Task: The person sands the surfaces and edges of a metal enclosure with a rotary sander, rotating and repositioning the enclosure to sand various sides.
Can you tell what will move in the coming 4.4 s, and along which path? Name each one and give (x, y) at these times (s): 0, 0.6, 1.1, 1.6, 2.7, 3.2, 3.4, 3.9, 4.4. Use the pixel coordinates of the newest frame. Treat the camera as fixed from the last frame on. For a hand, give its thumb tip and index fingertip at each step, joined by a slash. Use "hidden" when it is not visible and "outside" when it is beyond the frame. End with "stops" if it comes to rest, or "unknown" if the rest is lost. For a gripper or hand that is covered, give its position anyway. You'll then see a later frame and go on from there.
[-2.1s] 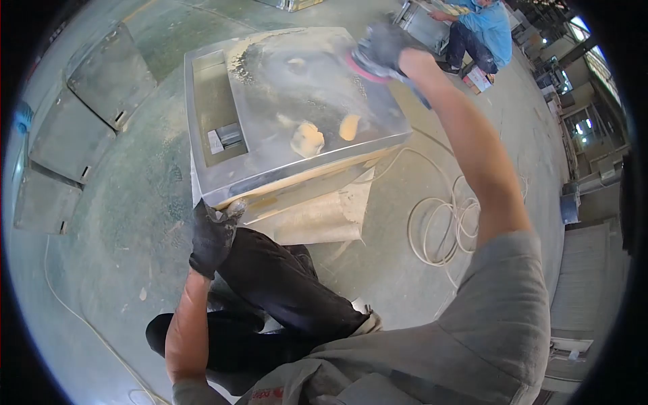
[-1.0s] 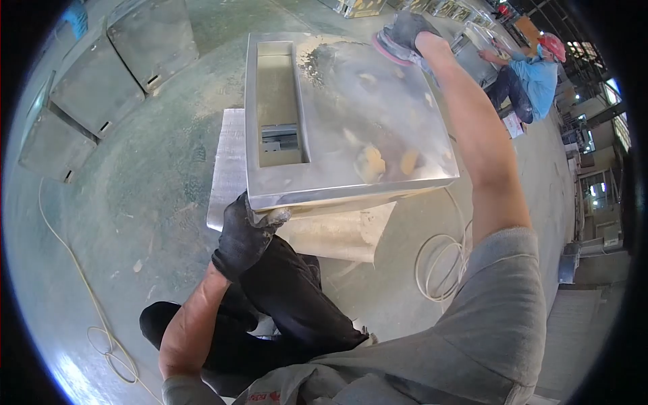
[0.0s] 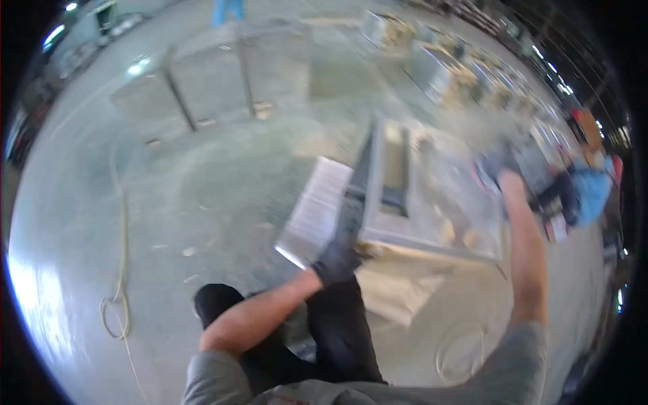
grey metal enclosure with filler patches: (425, 202) (411, 206) (424, 218) (417, 219) (416, 213) (418, 211) (412, 210) (412, 209) (417, 213)
rotary sander with pink pad: (491, 172) (486, 225) (477, 228) (449, 216) (474, 248) (431, 233) (425, 232) (463, 217) (456, 203)
right hand: (483, 154)/(485, 141) (482, 208)/(491, 201) (475, 214)/(486, 205) (449, 202)/(460, 191) (474, 244)/(486, 236) (432, 230)/(450, 216) (428, 217)/(441, 205) (459, 200)/(471, 192) (456, 188)/(467, 181)

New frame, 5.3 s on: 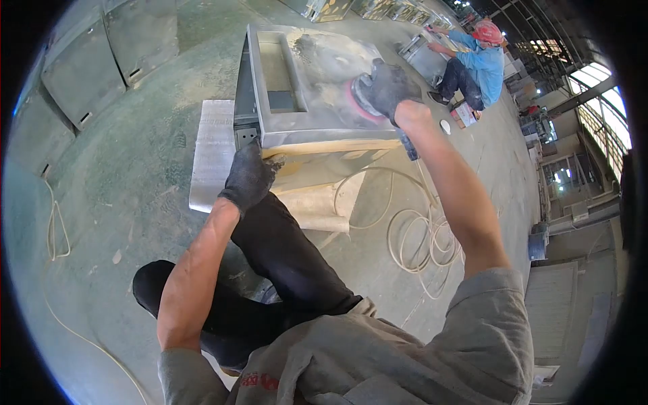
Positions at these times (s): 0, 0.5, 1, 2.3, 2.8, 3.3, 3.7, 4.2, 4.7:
grey metal enclosure with filler patches: (316, 106) (317, 110) (319, 111) (271, 101) (302, 115) (288, 108) (290, 108) (292, 109) (319, 104)
rotary sander with pink pad: (370, 96) (359, 109) (390, 110) (380, 91) (401, 109) (400, 110) (398, 108) (396, 106) (393, 103)
left hand: (280, 160)/(272, 146) (278, 159)/(269, 147) (279, 159)/(266, 148) (264, 151)/(255, 141) (288, 166)/(283, 158) (282, 165)/(273, 152) (283, 165)/(273, 150) (281, 163)/(274, 149) (275, 155)/(266, 143)
right hand: (363, 82)/(374, 74) (356, 91)/(367, 81) (386, 92)/(397, 89) (376, 76)/(377, 69) (399, 97)/(397, 90) (397, 93)/(400, 81) (394, 91)/(399, 80) (385, 89)/(387, 77) (387, 86)/(401, 86)

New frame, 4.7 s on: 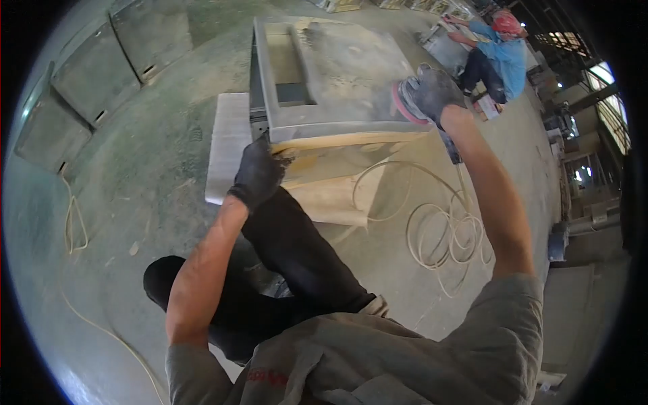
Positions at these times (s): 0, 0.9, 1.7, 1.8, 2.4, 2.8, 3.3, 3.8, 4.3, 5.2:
grey metal enclosure with filler patches: (334, 101) (339, 107) (343, 111) (342, 109) (340, 97) (343, 93) (343, 96) (346, 99) (338, 86) (316, 94)
rotary sander with pink pad: (413, 99) (402, 99) (377, 93) (373, 94) (429, 113) (399, 48) (409, 61) (445, 130) (408, 48) (296, 20)
left hand: (289, 156)/(280, 142) (291, 160)/(282, 143) (294, 158)/(284, 141) (293, 159)/(284, 142) (292, 165)/(284, 145) (291, 166)/(284, 146) (291, 167)/(285, 150) (288, 164)/(283, 152) (295, 163)/(288, 147) (287, 169)/(280, 150)
right hand: (406, 82)/(421, 81) (402, 80)/(410, 71) (375, 75)/(386, 67) (373, 74)/(385, 64) (428, 99)/(439, 97) (395, 31)/(405, 31) (406, 54)/(411, 49) (447, 115)/(453, 113) (399, 32)/(398, 31) (279, 5)/(288, 2)

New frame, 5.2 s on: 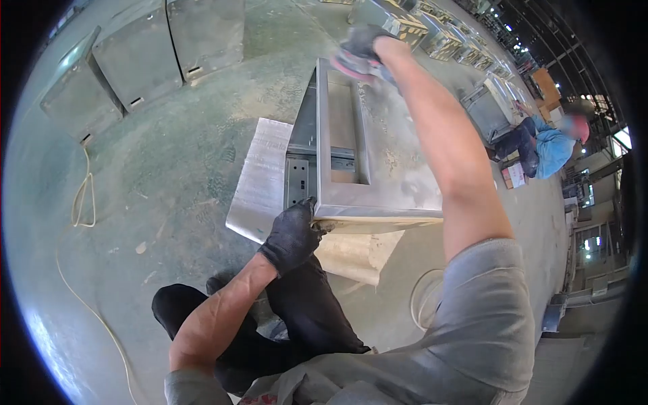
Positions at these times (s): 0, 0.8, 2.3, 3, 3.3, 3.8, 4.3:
grey metal enclosure with filler patches: (364, 157) (384, 172) (377, 193) (378, 190) (393, 187) (398, 187) (397, 179)
rotary sander with pink pad: (356, 65) (463, 168) hidden hidden hidden hidden hidden
left hand: (320, 227)/(317, 205) (324, 220)/(322, 199) (346, 168)/(342, 155) (341, 162)/(342, 155) (334, 176)/(335, 159) (323, 186)/(326, 180) (340, 149)/(348, 137)
right hand: (343, 46)/(352, 43) (461, 150)/(468, 147) (382, 332)/(380, 330) (439, 305)/(438, 305) (394, 314)/(391, 313) (403, 311)/(400, 309) (451, 192)/(457, 180)

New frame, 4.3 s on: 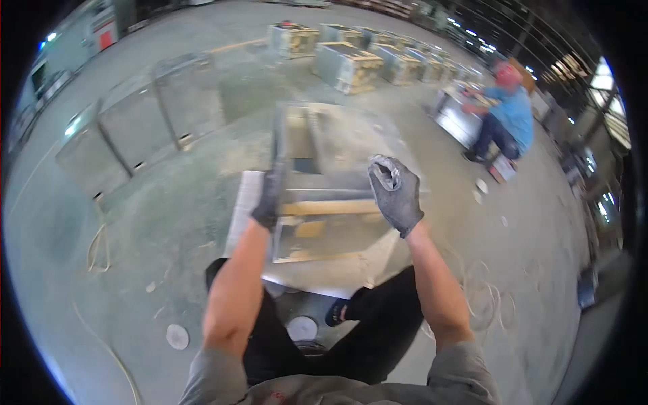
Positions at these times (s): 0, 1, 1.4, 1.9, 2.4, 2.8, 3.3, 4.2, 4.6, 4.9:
grey metal enclosure with filler patches: (336, 180) (356, 174) (374, 173) (372, 179) (365, 189) (314, 199) (294, 208) (300, 206) stops
left hand: (280, 165)/(290, 158) (298, 197)/(280, 196) (323, 223)/(313, 230) (319, 225)/(317, 226) (284, 207)/(286, 212) (224, 198)/(227, 193) (218, 197)/(221, 203) (230, 205)/(211, 199) (229, 206)/(214, 203) (229, 206)/(215, 205)
right hand: (372, 170)/(377, 160) (409, 129)/(423, 126) (438, 143)/(450, 141) (444, 156)/(458, 151) (449, 179)/(459, 176) (394, 187)/(404, 193) (372, 200)/(381, 210) (379, 342)/(376, 344) (376, 347)/(372, 347) (379, 343)/(375, 343)

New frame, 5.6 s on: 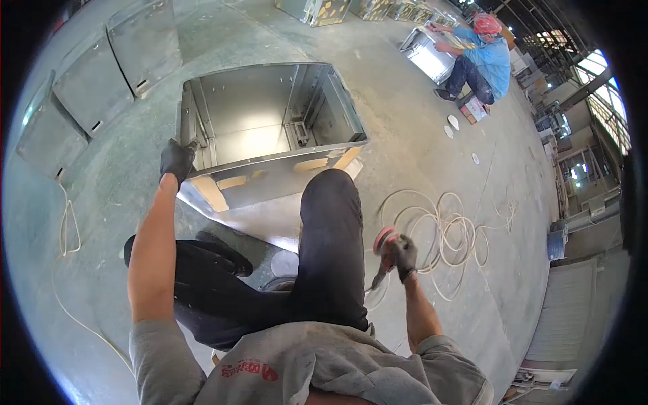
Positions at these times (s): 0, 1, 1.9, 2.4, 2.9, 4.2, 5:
grey metal enclosure with filler patches: (271, 130) (266, 125) (261, 135) (257, 138) (263, 140) (270, 133) (257, 124)
rotary sander with pink pad: (387, 246) (303, 142) (352, 142) (327, 146) (366, 141) (349, 85) (289, 56)
left hand: (196, 142)/(179, 147) (194, 142)/(179, 152) (190, 143)/(178, 155) (186, 145)/(179, 150) (189, 147)/(180, 150) (192, 131)/(175, 127) (193, 129)/(176, 128)
right hand: (392, 242)/(398, 235) (298, 151)/(303, 140) (345, 149)/(358, 135) (322, 153)/(335, 140) (364, 139)/(380, 131) (343, 77)/(353, 72) (281, 51)/(285, 47)

